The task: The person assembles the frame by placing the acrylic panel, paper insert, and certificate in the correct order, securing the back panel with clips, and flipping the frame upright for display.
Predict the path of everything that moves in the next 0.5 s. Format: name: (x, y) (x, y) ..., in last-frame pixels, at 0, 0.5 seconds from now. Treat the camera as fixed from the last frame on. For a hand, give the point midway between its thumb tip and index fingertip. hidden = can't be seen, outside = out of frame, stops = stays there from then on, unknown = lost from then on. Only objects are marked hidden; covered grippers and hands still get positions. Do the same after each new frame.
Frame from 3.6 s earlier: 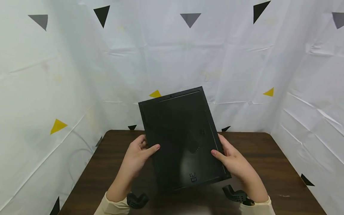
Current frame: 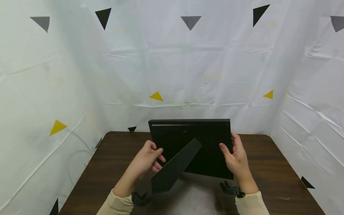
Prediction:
left hand: (164, 150) (157, 145)

